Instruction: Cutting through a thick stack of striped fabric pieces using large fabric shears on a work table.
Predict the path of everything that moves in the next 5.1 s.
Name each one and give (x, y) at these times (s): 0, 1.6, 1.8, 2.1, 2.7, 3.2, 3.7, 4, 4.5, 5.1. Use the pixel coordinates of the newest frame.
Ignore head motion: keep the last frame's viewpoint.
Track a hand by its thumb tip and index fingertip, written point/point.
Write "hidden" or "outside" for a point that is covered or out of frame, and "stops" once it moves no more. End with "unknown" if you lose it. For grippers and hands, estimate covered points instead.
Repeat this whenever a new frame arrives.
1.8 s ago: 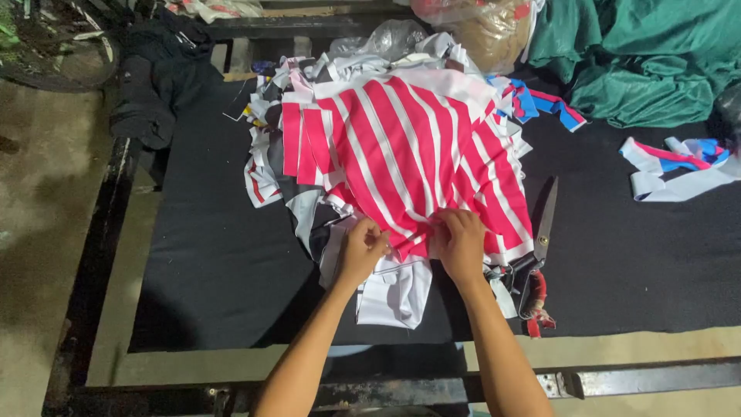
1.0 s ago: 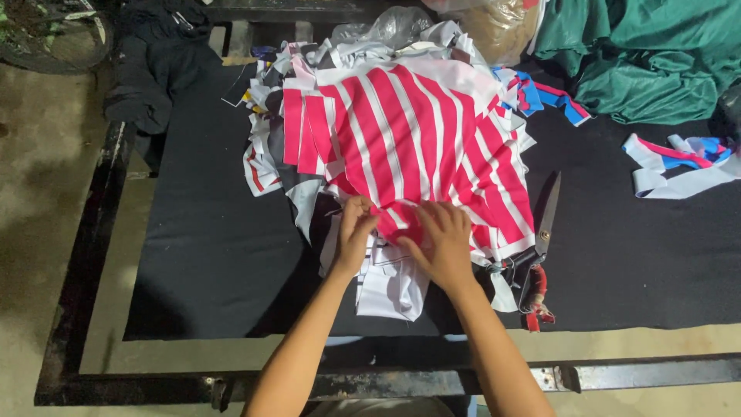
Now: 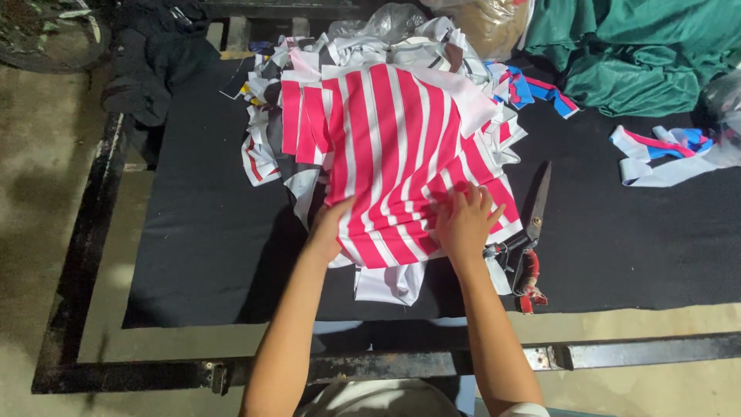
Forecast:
pink and white striped fabric: (405, 168) (455, 15) (458, 12) (407, 115) (413, 114) (410, 112) stops
large fabric shears: (533, 235) (533, 235) (533, 235) (533, 235) (533, 235) (524, 228) (518, 233) (516, 242) (455, 266) (411, 272)
left hand: (362, 195)/(357, 190) outside (360, 1)/outside (360, 150)/(347, 147) (377, 195)/(367, 192) (376, 190)/(373, 187) (374, 189)/(369, 192) (369, 189)/(367, 192) (364, 187)/(365, 194) (354, 178)/(360, 179)

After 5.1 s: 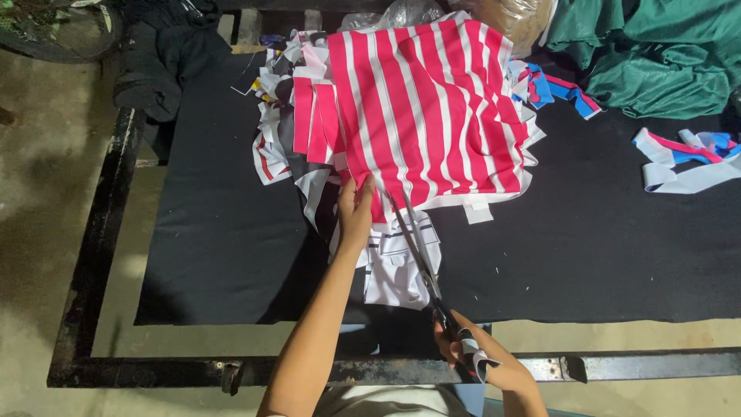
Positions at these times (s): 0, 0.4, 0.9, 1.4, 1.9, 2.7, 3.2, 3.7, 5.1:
large fabric shears: (431, 284) (428, 283) (422, 267) (411, 251) (412, 254) (418, 250) (428, 253) (422, 248) (417, 247)
left hand: (369, 179)/(375, 179) (369, 179)/(370, 167) (374, 182)/(373, 171) (371, 178)/(367, 168) (364, 182)/(350, 170) (375, 181)/(371, 176) (376, 179)/(368, 170) (373, 186)/(366, 179) (379, 176)/(374, 165)
right hand: (449, 342)/(435, 338) (445, 343)/(436, 340) (438, 319)/(424, 317) (440, 296)/(413, 300) (441, 297)/(418, 297) (424, 304)/(429, 303) (419, 308)/(426, 300) (417, 292)/(424, 300) (418, 301)/(420, 298)

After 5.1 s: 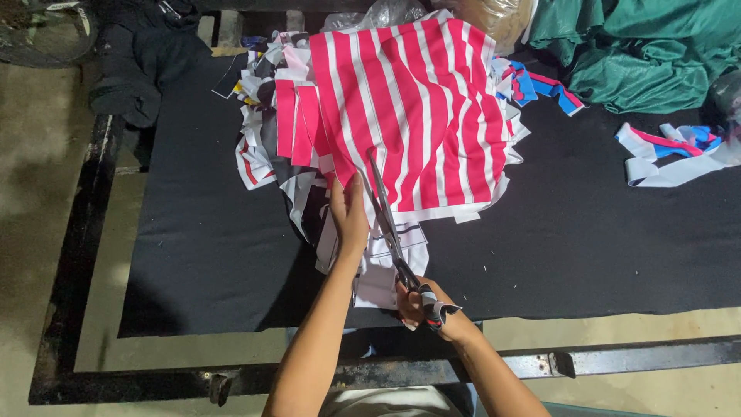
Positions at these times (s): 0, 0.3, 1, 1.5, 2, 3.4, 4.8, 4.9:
left hand: (362, 178)/(357, 167) (357, 181)/(353, 169) (363, 191)/(358, 178) (367, 184)/(361, 178) (363, 185)/(366, 181) (358, 185)/(366, 186) (360, 184)/(365, 178) (358, 183)/(365, 176)
right hand: (404, 303)/(406, 300) (400, 299)/(401, 300) (407, 298)/(406, 297) (404, 293)/(405, 300) (395, 295)/(397, 303) (395, 286)/(401, 300) stops

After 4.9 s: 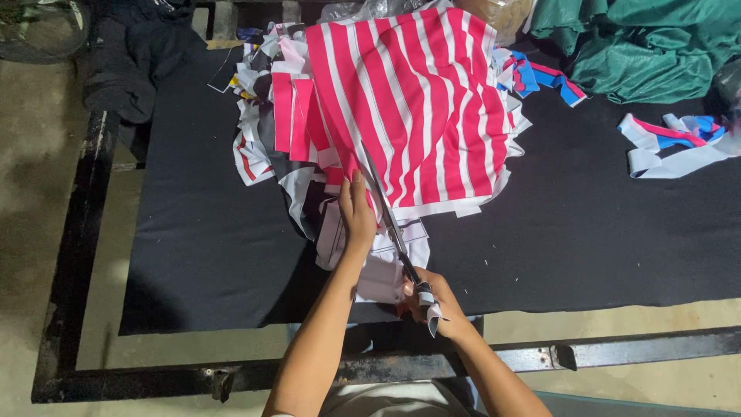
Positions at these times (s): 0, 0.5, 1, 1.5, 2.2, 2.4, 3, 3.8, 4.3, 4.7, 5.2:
pink and white striped fabric: (410, 110) (410, 110) (410, 111) (408, 109) (409, 109) (410, 110) (409, 110) (409, 110) (409, 109) (409, 115) (401, 156)
large fabric shears: (396, 240) (397, 240) (397, 241) (395, 240) (397, 239) (398, 239) (401, 245) (541, 222) (536, 222) (535, 232) (535, 232)
left hand: (358, 178)/(365, 171) (357, 180)/(366, 174) (365, 183)/(372, 175) (367, 182)/(375, 175) (364, 181)/(373, 172) (363, 182)/(370, 173) (350, 175)/(343, 171) (352, 166)/(335, 161) (357, 166)/(329, 152) (414, 196)/(397, 177) (383, 181)/(369, 177)
right hand: (399, 285)/(407, 299) (398, 284)/(406, 299) (399, 281)/(406, 296) (399, 279)/(406, 297) (400, 279)/(405, 297) (400, 279)/(406, 297) (411, 288)/(421, 305) (522, 257)/(538, 259) (530, 248)/(549, 248) (402, 234)/(415, 213) (388, 284)/(392, 287)

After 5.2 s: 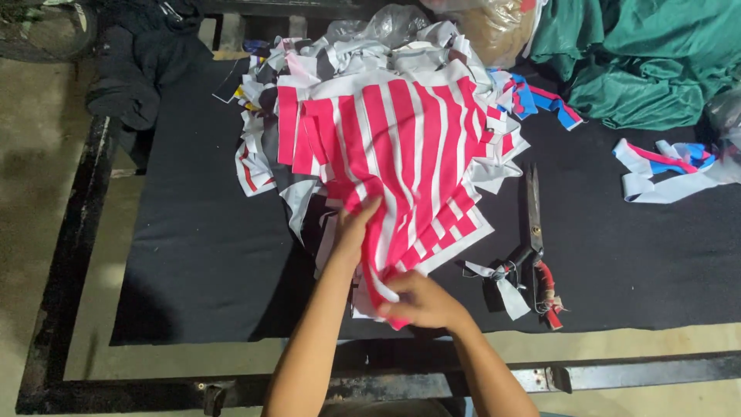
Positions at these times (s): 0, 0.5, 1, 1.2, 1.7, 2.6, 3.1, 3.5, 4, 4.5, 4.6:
pink and white striped fabric: (403, 174) (391, 192) (387, 195) (390, 193) (414, 197) (450, 23) (411, 132) stops
left hand: (385, 197)/(370, 193) (352, 195)/(327, 174) (363, 271)/(333, 232) (362, 276)/(361, 250) (333, 255)/(339, 257) (318, 78)/(352, 45) (383, 247)/(390, 211) (360, 198)/(341, 188) (362, 196)/(359, 196) (387, 209)/(378, 208) (387, 207)/(378, 211)
right hand: (388, 300)/(391, 304) (451, 234)/(451, 230) (419, 251)/(445, 232) (446, 256)/(461, 238) (545, 270)/(537, 250) (589, 46)/(586, 32) (494, 195)/(495, 150) (438, 216)/(445, 197) (454, 212)/(452, 203) (458, 209)/(454, 203) (459, 208)/(454, 203)

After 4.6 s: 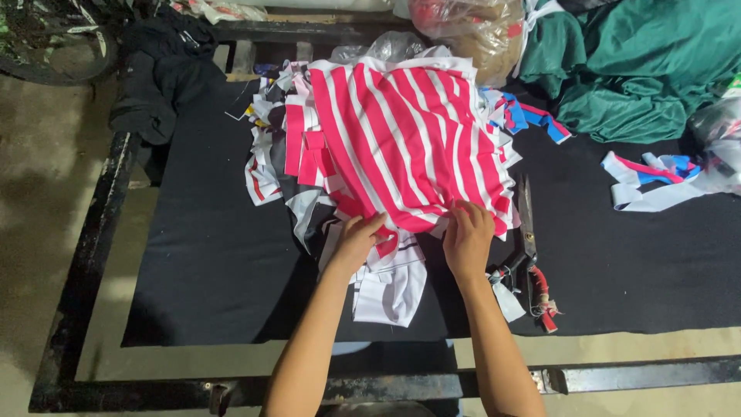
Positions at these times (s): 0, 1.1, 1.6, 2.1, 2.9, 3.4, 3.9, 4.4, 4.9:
large fabric shears: (530, 251) (530, 251) (522, 252) (518, 255) (519, 240) (520, 253) (521, 260) (526, 265) (478, 269)
left hand: (387, 213)/(378, 217) (383, 214)/(376, 215) (382, 214)/(375, 213) (380, 213)/(373, 209) (383, 212)/(376, 204) (376, 203)/(371, 199) (383, 203)/(376, 204) (376, 213)/(372, 212) (356, 202)/(360, 204)
right hand: (455, 215)/(451, 211) (474, 227)/(484, 214) (505, 285)/(526, 283) (506, 278)/(528, 278) (507, 264)/(533, 257) (511, 269)/(534, 260) (516, 273)/(534, 262) (523, 276)/(535, 273) (498, 300)/(489, 311)

